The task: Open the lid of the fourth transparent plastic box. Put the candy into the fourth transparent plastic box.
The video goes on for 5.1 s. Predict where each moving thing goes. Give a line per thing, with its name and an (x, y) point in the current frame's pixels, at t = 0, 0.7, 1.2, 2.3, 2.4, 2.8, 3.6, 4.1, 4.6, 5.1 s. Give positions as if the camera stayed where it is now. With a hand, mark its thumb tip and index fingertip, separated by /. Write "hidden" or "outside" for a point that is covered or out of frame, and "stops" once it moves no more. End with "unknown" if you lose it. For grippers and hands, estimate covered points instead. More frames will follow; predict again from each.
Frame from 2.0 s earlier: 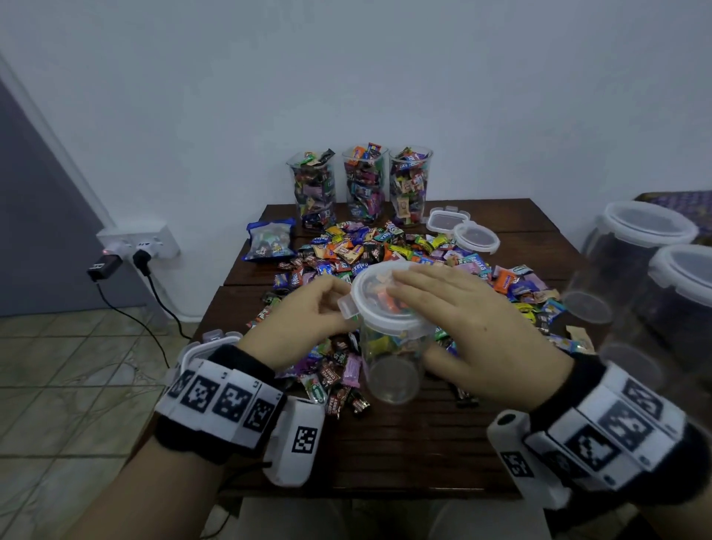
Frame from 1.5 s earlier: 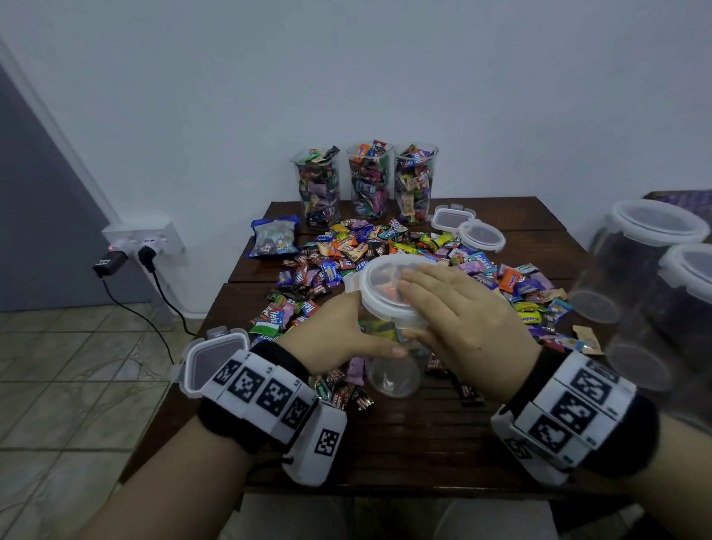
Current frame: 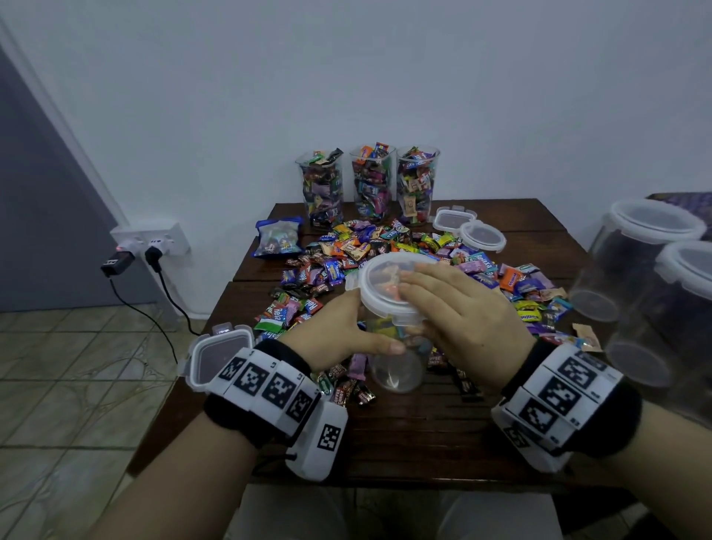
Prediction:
round clear lid with clips: (398, 284) (401, 283) (395, 280) (481, 232) (481, 233) (490, 241) (503, 244) stops
handful of wrapped candies: hidden hidden hidden hidden hidden hidden hidden (395, 253) (403, 238) (408, 223)
handful of wrapped candies: hidden hidden hidden hidden hidden hidden hidden (354, 264) (349, 253) (349, 227)
left hand: (403, 345)/(407, 287) (411, 348)/(410, 285) (415, 346)/(404, 306) (404, 351)/(404, 271) (400, 351)/(400, 272) (397, 350)/(397, 272) (363, 266)/(352, 219) (357, 273)/(361, 244) (356, 253)/(351, 254) (360, 226)/(351, 237)
right hand: (413, 307)/(402, 279) (390, 283)/(396, 237) (371, 310)/(377, 230) (472, 223)/(505, 211) (474, 225)/(510, 208) (483, 239)/(500, 232) (386, 265)/(390, 221) (397, 271)/(385, 248) (407, 254)/(401, 257) (412, 232)/(407, 236)

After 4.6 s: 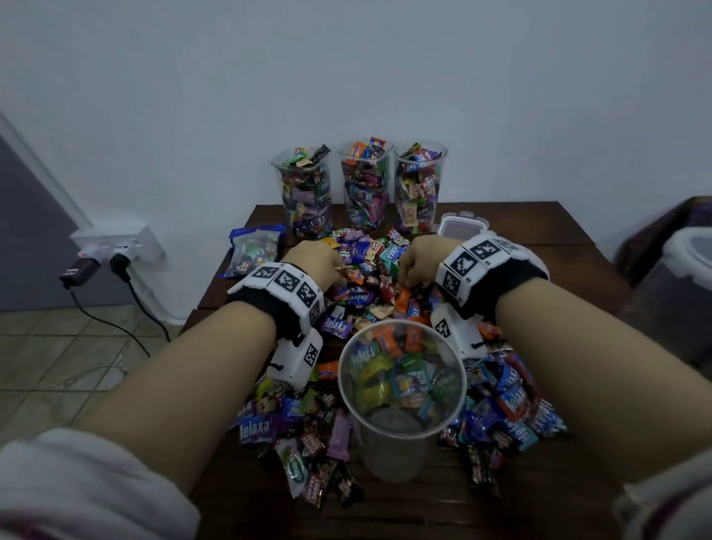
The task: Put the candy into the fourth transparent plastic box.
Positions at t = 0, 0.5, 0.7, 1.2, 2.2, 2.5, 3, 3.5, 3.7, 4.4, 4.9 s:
handful of wrapped candies: (400, 263) (407, 253) (412, 243) (400, 311) (399, 495) (399, 495) hidden hidden hidden hidden hidden
handful of wrapped candies: (338, 268) (337, 244) (334, 235) (331, 250) (399, 297) (398, 353) (397, 448) stops
left hand: (344, 279)/(338, 278) (346, 254)/(335, 267) (345, 248)/(338, 268) (349, 269)/(356, 277) (429, 327)/(443, 331) (437, 354)/(458, 337) (315, 311)/(326, 299) (338, 482)/(359, 477) (331, 427)/(348, 427) (332, 420)/(343, 322) (342, 391)/(337, 365)
right hand: (406, 282)/(399, 284) (412, 262)/(405, 267) (420, 254)/(412, 260) (408, 332)/(388, 335) (380, 454)/(411, 332) (390, 448)/(412, 341) (425, 454)/(418, 340) (485, 455)/(481, 475) (461, 414)/(457, 425) (456, 425)/(435, 332) (454, 391)/(430, 356)

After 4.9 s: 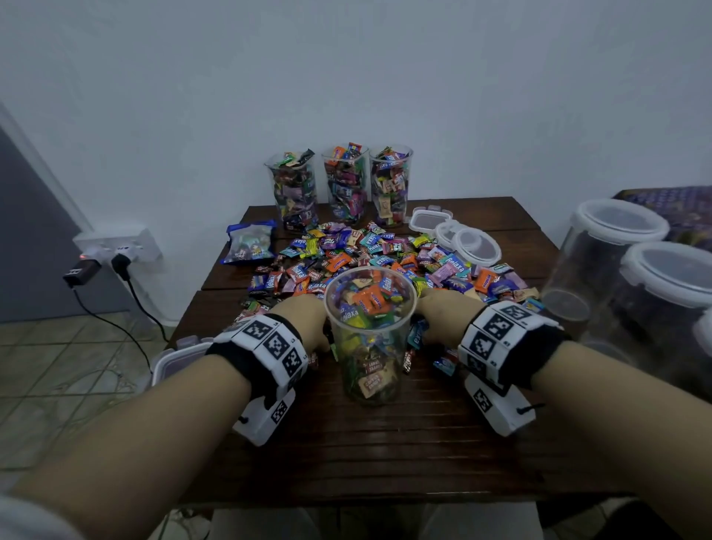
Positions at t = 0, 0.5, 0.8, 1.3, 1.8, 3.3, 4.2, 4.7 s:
handful of wrapped candies: (424, 325) (433, 311) (436, 287) (421, 224) (373, 283) hidden hidden hidden
handful of wrapped candies: (324, 328) (315, 306) (309, 293) (309, 262) (311, 259) hidden hidden hidden
handful of wrapped candies: hidden hidden hidden hidden hidden hidden (441, 313) (420, 335)
handful of wrapped candies: hidden hidden hidden hidden hidden hidden (308, 327) (329, 344)
left hand: (329, 346)/(325, 329) (315, 312)/(326, 308) (323, 298)/(326, 289) (329, 266)/(335, 252) (338, 261)/(345, 241) (256, 283)/(257, 273) (308, 346)/(311, 322) (329, 371)/(340, 337)
right hand: (421, 339)/(402, 315) (432, 311)/(424, 315) (434, 295)/(424, 296) (408, 230)/(400, 233) (362, 286)/(343, 277) (453, 356)/(468, 306) (439, 333)/(436, 303) (423, 363)/(400, 315)

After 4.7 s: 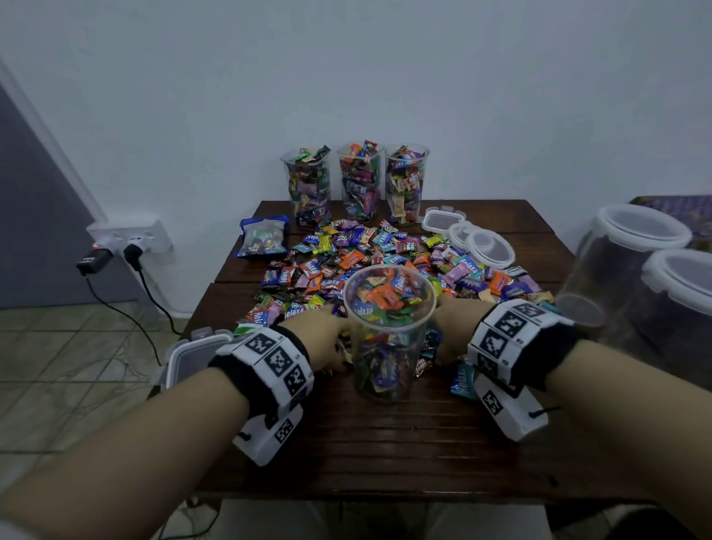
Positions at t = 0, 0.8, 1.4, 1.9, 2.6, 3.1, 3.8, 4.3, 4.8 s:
handful of wrapped candies: (433, 335) (450, 303) (438, 220) (400, 286) hidden hidden hidden hidden hidden
handful of wrapped candies: (343, 341) (321, 317) (325, 248) (341, 251) (383, 279) hidden hidden hidden hidden
left hand: (343, 367)/(353, 335) (325, 318)/(323, 324) (346, 249)/(348, 255) (371, 254)/(374, 258) (408, 288)/(417, 280) (371, 235)/(380, 233) (366, 326)/(363, 267) (353, 301)/(351, 302) (354, 278)/(350, 284)
right hand: (436, 363)/(413, 314) (449, 314)/(441, 314) (410, 231)/(404, 229) (382, 282)/(371, 281) (381, 337)/(399, 260) (385, 351)/(393, 273) (390, 323)/(382, 261) (387, 298)/(383, 289) (404, 287)/(399, 293)

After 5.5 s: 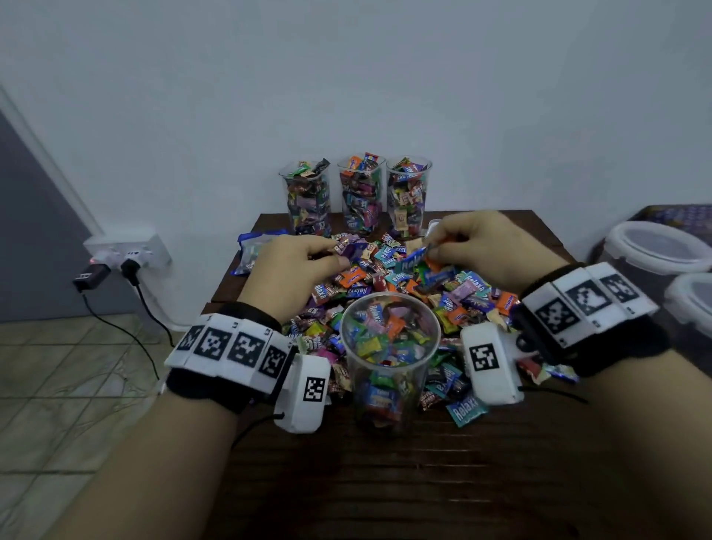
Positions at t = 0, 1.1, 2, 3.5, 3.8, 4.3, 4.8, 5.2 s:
handful of wrapped candies: (329, 253) (334, 265) (384, 313) (387, 357) (387, 357) hidden hidden hidden
handful of wrapped candies with green wrapper: hidden hidden hidden hidden hidden (441, 268) (416, 285) (383, 314)
handful of wrapped candies with black wrapper: hidden hidden hidden hidden hidden (339, 260) (347, 246) (337, 251)
left hand: (348, 256)/(344, 245) (358, 263)/(359, 243) (382, 274)/(397, 262) (352, 342)/(351, 335) (350, 323)/(337, 334) (355, 265)/(349, 257) (368, 257)/(369, 252) (355, 258)/(362, 257)
right hand: (428, 254)/(426, 254) (385, 332)/(411, 253) (373, 379)/(404, 290) (394, 328)/(387, 326) (412, 328)/(421, 340) (437, 284)/(430, 279) (409, 304)/(396, 293) (392, 314)/(363, 305)

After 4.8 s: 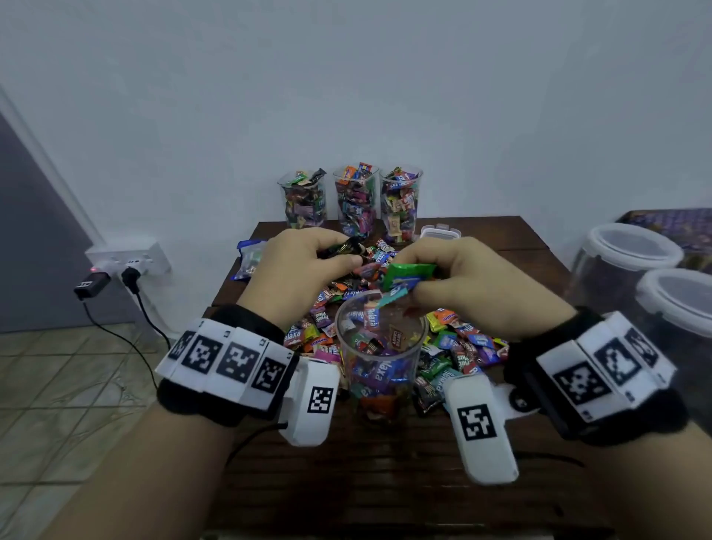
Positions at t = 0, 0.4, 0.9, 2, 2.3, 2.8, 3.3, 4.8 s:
handful of wrapped candies with green wrapper: (405, 278) (376, 308) (381, 375) hidden hidden hidden hidden hidden
handful of wrapped candies with black wrapper: (343, 249) (333, 254) (333, 254) (381, 334) (385, 339) stops
handful of wrapped candies: hidden hidden hidden hidden hidden hidden (443, 323) (449, 304)
handful of wrapped candies: hidden hidden hidden hidden hidden hidden (315, 315) (318, 283)
left hand: (362, 256)/(362, 252) (349, 258)/(356, 256) (350, 257)/(358, 253) (402, 302)/(412, 283) (357, 269)/(371, 262) (309, 296)/(296, 284) (327, 327)/(300, 296) (331, 278)/(333, 276)
right hand: (400, 298)/(387, 286) (385, 309)/(358, 301) (397, 293)/(369, 300) (375, 367)/(386, 296) (380, 381)/(386, 304) (462, 336)/(488, 296) (442, 350)/(443, 306) (449, 307)/(437, 304)

